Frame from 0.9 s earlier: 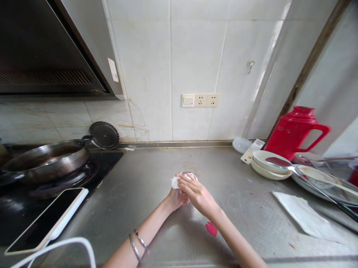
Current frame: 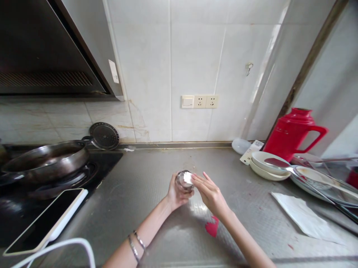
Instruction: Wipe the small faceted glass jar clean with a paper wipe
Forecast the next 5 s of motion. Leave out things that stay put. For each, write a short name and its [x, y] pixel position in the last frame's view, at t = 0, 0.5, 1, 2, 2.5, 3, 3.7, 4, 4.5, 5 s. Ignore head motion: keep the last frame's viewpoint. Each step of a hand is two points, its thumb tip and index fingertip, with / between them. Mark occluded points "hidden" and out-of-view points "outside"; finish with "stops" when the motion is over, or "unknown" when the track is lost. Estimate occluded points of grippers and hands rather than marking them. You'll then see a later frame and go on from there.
small folded white paper wipe: [188, 178] [180, 177] [184, 172] [176, 175] [181, 176] [181, 171] [175, 179] [180, 177] [181, 169] [176, 179]
left hand: [178, 172]/[192, 185] [176, 172]/[187, 179] [178, 172]/[189, 175] [173, 172]/[185, 176] [176, 170]/[186, 176] [177, 171]/[188, 174] [173, 169]/[183, 176] [172, 170]/[186, 176] [178, 171]/[192, 178] [173, 169]/[188, 176]
right hand: [200, 187]/[189, 180] [180, 208]/[180, 181] [184, 199]/[184, 176] [176, 203]/[175, 179] [185, 197]/[181, 179] [178, 197]/[179, 174] [176, 210]/[173, 183] [181, 205]/[181, 181] [182, 191]/[180, 170] [178, 206]/[176, 182]

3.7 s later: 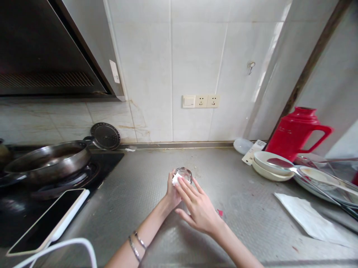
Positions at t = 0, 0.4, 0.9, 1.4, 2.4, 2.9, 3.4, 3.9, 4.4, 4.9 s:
small folded white paper wipe: [176, 179] [182, 177] [183, 169] [178, 180] [182, 186] [196, 167] [195, 168] [193, 169] [193, 174] [192, 171]
left hand: [174, 170]/[185, 176] [174, 170]/[187, 176] [179, 172]/[194, 178] [174, 170]/[189, 176] [174, 168]/[188, 175] [173, 166]/[187, 174] [184, 174]/[183, 165] [188, 183]/[184, 165] [191, 188]/[182, 166] [192, 187]/[183, 170]
right hand: [177, 210]/[175, 184] [183, 206]/[183, 181] [184, 192]/[182, 171] [180, 207]/[177, 182] [192, 194]/[180, 185] [197, 171]/[195, 167] [196, 168]/[195, 166] [194, 167]/[192, 164] [194, 167]/[187, 169] [196, 165]/[184, 167]

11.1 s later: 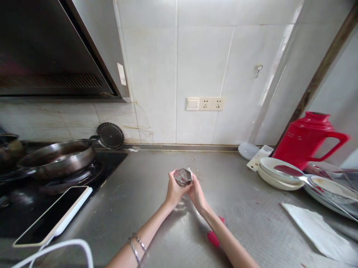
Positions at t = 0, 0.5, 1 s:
small faceted glass jar: [183, 177] [191, 178] [183, 177]
left hand: [191, 185]/[177, 170] [195, 192]/[187, 170] [191, 184]/[178, 171]
right hand: [192, 174]/[186, 170] [200, 168]/[191, 171] [191, 174]/[186, 169]

